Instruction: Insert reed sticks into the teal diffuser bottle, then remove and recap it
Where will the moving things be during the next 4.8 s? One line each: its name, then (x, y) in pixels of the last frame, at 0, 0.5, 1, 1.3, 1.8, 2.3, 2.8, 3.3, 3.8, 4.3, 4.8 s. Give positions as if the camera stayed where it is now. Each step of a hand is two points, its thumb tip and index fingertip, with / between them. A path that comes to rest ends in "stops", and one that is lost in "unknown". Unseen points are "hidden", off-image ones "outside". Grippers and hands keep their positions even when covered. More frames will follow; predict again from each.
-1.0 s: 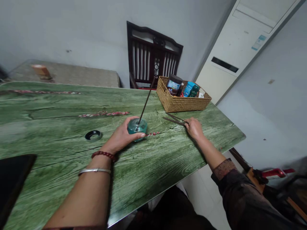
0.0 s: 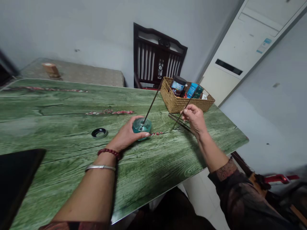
dark reed stick: (186, 106) (158, 99) (156, 104) stops
dark reed stick: hidden hidden hidden hidden (186, 124) (190, 105) (164, 94) (153, 101) stops
right hand: (183, 110)/(185, 111) (149, 107)/(153, 109) (190, 121)/(188, 122) (192, 126)/(190, 126) (190, 122)/(189, 123) (185, 112)/(185, 111) (155, 102)/(158, 102) (155, 113)/(154, 112) (190, 127)/(189, 127) (188, 127)/(188, 127) (186, 131)/(186, 130)

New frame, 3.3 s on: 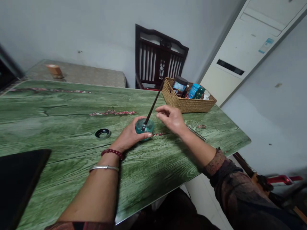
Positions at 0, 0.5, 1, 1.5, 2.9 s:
dark reed stick: hidden (187, 127) (187, 127) (186, 130) (154, 100)
right hand: (158, 114)/(157, 113) (192, 127)/(190, 127) (190, 128)/(190, 127) (188, 131)/(188, 131) (174, 117)/(172, 117)

